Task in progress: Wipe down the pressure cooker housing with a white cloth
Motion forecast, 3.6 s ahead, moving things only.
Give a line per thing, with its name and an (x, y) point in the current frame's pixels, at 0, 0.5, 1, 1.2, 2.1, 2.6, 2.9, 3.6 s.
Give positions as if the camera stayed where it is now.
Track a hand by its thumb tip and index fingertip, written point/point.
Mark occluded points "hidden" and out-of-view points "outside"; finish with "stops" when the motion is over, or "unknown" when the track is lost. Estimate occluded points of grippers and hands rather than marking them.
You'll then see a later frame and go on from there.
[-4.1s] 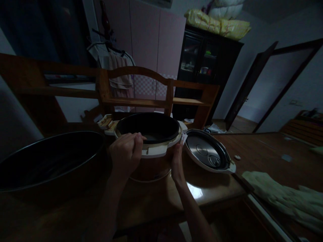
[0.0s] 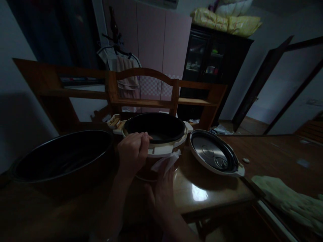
white cloth: (167, 161) (147, 167) (149, 172) (146, 174) (141, 177) (173, 162) (189, 144) (190, 141)
right hand: (148, 182)/(166, 162) (141, 190)/(145, 167) (149, 197)/(150, 175) (150, 203)/(150, 175) (142, 199)/(143, 172) (166, 186)/(171, 162) (182, 158)/(186, 144) (183, 154)/(187, 140)

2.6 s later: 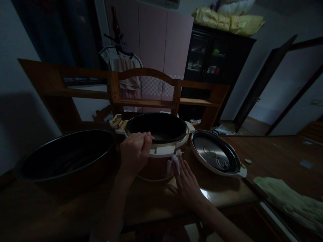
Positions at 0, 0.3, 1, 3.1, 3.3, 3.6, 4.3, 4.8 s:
white cloth: (175, 162) (191, 145) (192, 142) (191, 147) (191, 141) (189, 148) (192, 142) (192, 142)
right hand: (168, 186)/(173, 162) (184, 158)/(188, 145) (186, 154)/(189, 141) (189, 153)/(189, 143) (188, 151)/(191, 139) (178, 163)/(187, 148) (185, 154)/(190, 140) (187, 152)/(191, 140)

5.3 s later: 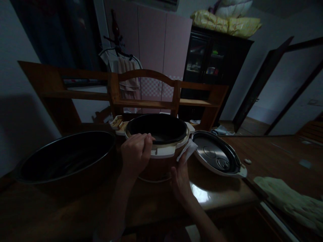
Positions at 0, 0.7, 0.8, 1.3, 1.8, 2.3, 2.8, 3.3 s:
white cloth: (188, 151) (153, 169) (151, 168) (152, 171) (152, 174) (147, 177) (143, 181) (144, 184)
right hand: (172, 167)/(186, 150) (149, 190)/(153, 168) (147, 192)/(150, 172) (152, 200)/(153, 175) (159, 199)/(156, 174) (149, 200)/(148, 177) (143, 207)/(143, 180) (152, 210)/(157, 194)

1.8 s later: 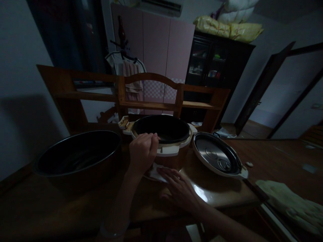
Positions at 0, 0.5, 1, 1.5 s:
white cloth: (156, 173) (151, 175) (147, 179) (148, 182)
right hand: (162, 197)/(160, 173) (153, 198)/(152, 175) (147, 204)/(147, 178) (156, 207)/(160, 193)

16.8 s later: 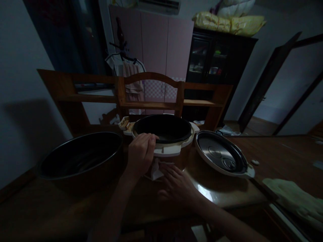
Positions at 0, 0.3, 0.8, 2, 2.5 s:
white cloth: (156, 170) (158, 180) (146, 181) (188, 168) (194, 159)
right hand: (159, 196)/(160, 177) (169, 196)/(160, 181) (156, 191)/(151, 181) (197, 176)/(193, 174) (194, 166)/(202, 160)

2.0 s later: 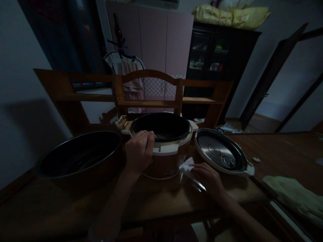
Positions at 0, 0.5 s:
white cloth: (187, 166) (193, 158)
right hand: (195, 174)/(191, 172) (193, 164)/(200, 159)

